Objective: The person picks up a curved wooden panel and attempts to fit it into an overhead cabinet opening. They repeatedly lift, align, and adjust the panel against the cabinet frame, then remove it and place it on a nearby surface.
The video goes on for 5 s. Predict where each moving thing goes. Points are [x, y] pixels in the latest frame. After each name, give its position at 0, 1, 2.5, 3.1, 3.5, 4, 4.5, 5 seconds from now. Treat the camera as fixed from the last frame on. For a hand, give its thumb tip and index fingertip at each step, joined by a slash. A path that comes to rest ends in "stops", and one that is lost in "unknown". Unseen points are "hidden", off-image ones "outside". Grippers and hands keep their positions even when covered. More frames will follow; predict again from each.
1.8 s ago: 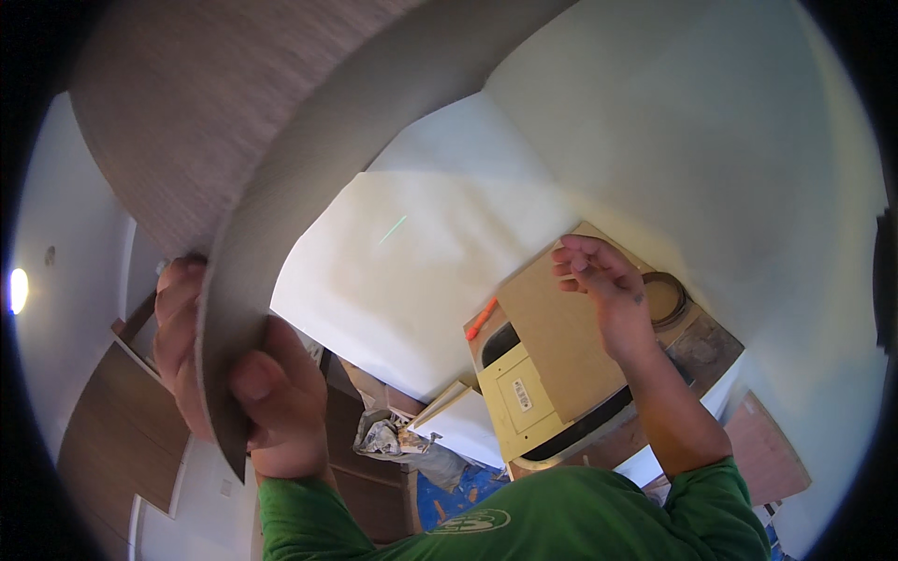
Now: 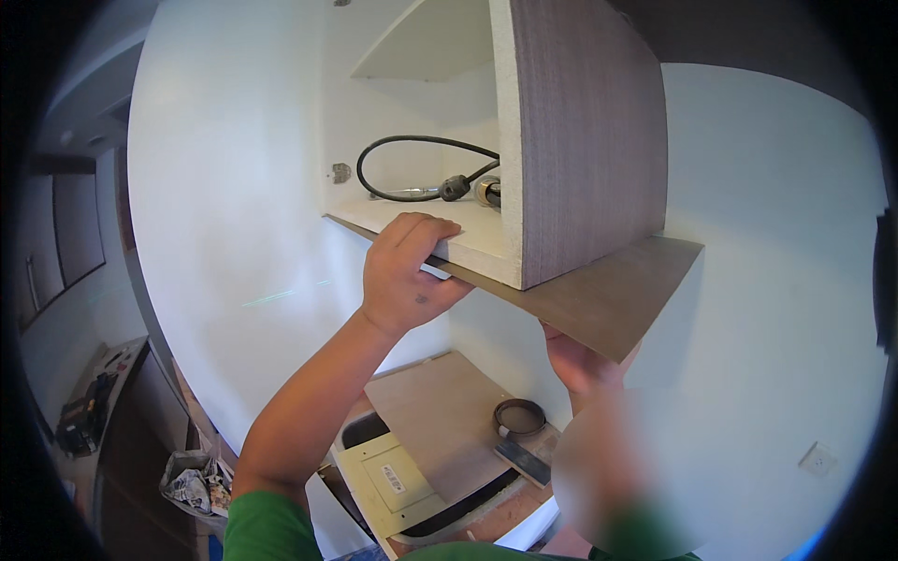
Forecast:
brown wood-grain laminate sheet: [589, 295] [558, 283] [551, 299] [577, 299] [392, 251] [472, 221] [447, 219] [470, 213]
left hand: [466, 266]/[454, 228] [484, 258]/[457, 219] [451, 258]/[431, 204] [519, 273]/[476, 237] [545, 289]/[496, 237] [322, 548]/[325, 549] [316, 512]/[326, 519] [372, 262]/[390, 258]
right hand: [637, 297]/[598, 264] [637, 273]/[620, 240] [692, 248]/[656, 215] [671, 251]/[644, 222] [629, 255]/[591, 216] [663, 230]/[634, 217] [652, 233]/[613, 210] [620, 248]/[621, 225]

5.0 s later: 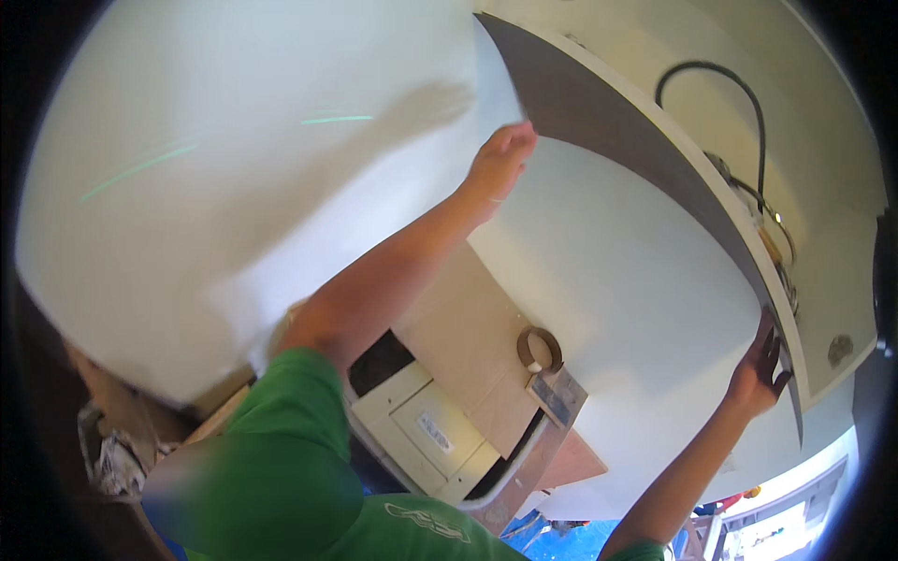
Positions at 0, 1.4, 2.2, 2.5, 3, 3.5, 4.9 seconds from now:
brown wood-grain laminate sheet: [638, 147] [698, 147] [650, 132] [634, 130] [601, 143] [593, 233] [617, 311]
right hand: [794, 365]/[784, 327] [801, 376]/[786, 343] [795, 379]/[786, 354] [797, 398]/[792, 379] [801, 433]/[797, 408] [805, 434]/[797, 408] [774, 392]/[746, 370]

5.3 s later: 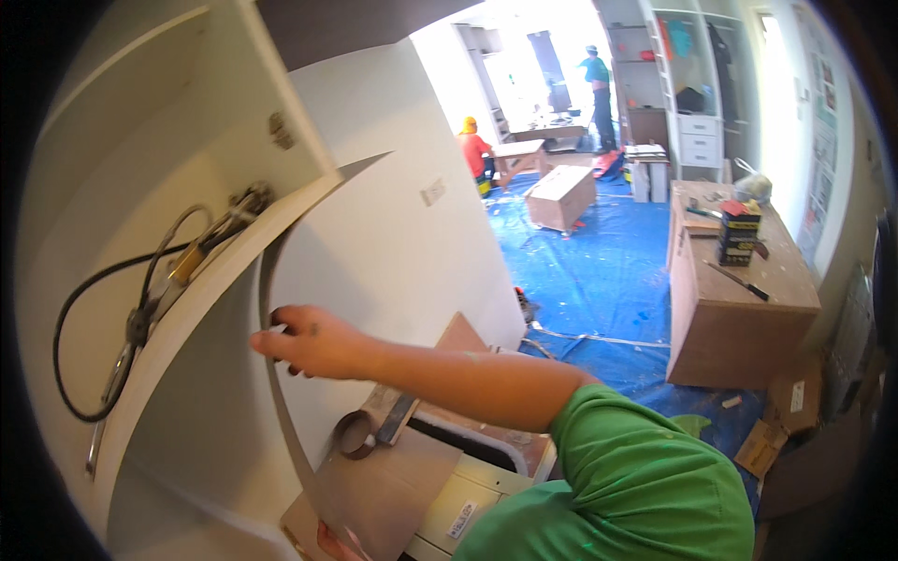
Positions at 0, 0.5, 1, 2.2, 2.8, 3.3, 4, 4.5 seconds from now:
brown wood-grain laminate sheet: [274, 372] [341, 386] [403, 438] [503, 360] [564, 280] [549, 313] [539, 348] [514, 367]
left hand: [324, 517]/[325, 502] [334, 514]/[335, 499] [336, 530]/[338, 512] [446, 490]/[423, 491] [522, 469]/[475, 431] [544, 436]/[506, 401] [557, 409]/[521, 385] [565, 415]/[526, 389]
right hand: [264, 343]/[279, 336] [364, 373]/[361, 387] [486, 369]/[471, 379] [592, 309]/[568, 314] [614, 304]/[589, 309] [613, 303]/[593, 317] [634, 358]/[623, 361] [629, 383]/[624, 388]

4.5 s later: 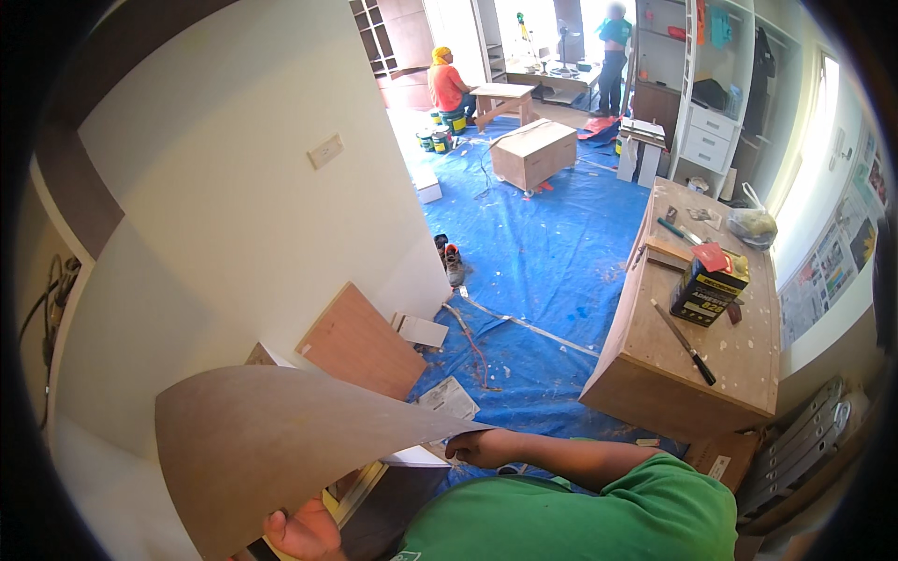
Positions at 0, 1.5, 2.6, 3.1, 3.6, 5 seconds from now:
brown wood-grain laminate sheet: [281, 428] [288, 424] [295, 430] [295, 431] [298, 436] [318, 490]
left hand: [275, 515]/[258, 471] [276, 509]/[260, 460] [283, 510]/[267, 466] [286, 510]/[270, 467] [287, 514]/[269, 469] outside/[271, 543]
right hand: [456, 456]/[452, 456] [472, 442]/[454, 442] [471, 444]/[463, 439] [469, 436]/[464, 433] [477, 433]/[469, 429] [473, 344]/[440, 344]

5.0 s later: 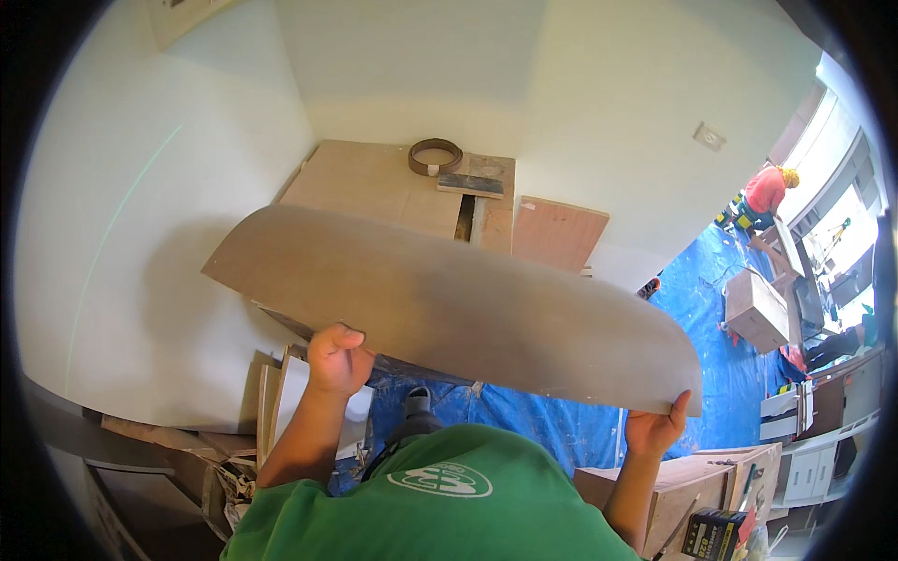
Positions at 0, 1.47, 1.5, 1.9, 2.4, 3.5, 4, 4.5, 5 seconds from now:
brown wood-grain laminate sheet: [456, 309] [443, 217] [443, 218] [446, 224] [488, 234] hidden hidden hidden hidden
left hand: [348, 336]/[373, 297] [316, 203]/[333, 201] [317, 206]/[333, 203] [314, 228]/[328, 233] [400, 268]/[397, 276] [703, 363]/[698, 373] [785, 342]/[779, 347] [788, 370]/[783, 375] [828, 407]/[823, 405]
right hand: [689, 393]/[676, 364] [542, 279]/[527, 271] [541, 282]/[525, 276] [514, 389]/[511, 404] [484, 484]/[487, 486] [706, 429]/[702, 427] [780, 392]/[777, 387] [809, 409]/[806, 409] [808, 451]/[806, 454]

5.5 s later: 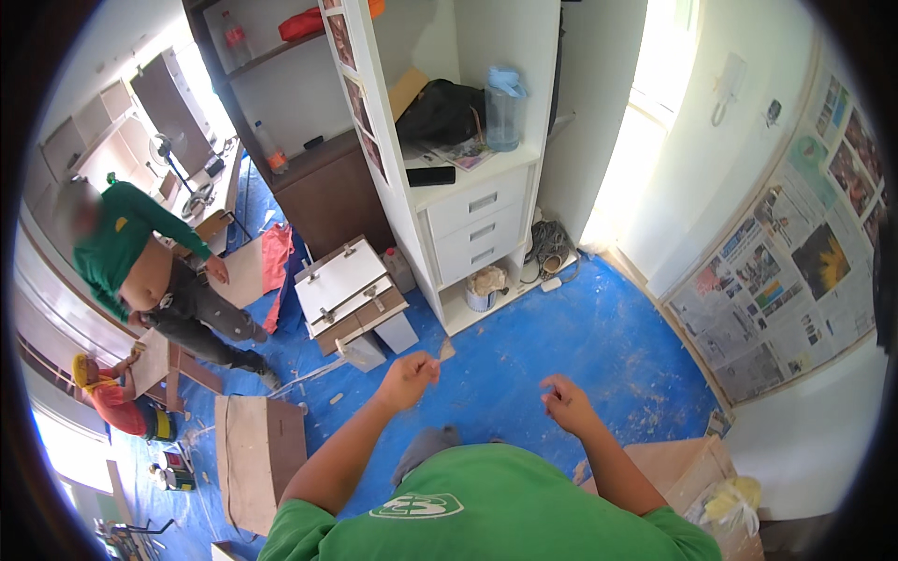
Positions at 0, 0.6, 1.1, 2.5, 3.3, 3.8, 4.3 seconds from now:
left hand: [437, 365]/[434, 374] [471, 149]/[466, 153] [463, 143]/[463, 146] [444, 142]/[441, 136] [447, 133]/[442, 126] [453, 135]/[445, 131] [447, 132]/[441, 135]
right hand: [545, 394]/[547, 394] [502, 170]/[502, 178] [464, 128]/[470, 123] [463, 117]/[465, 119] [459, 132]/[459, 129] stops

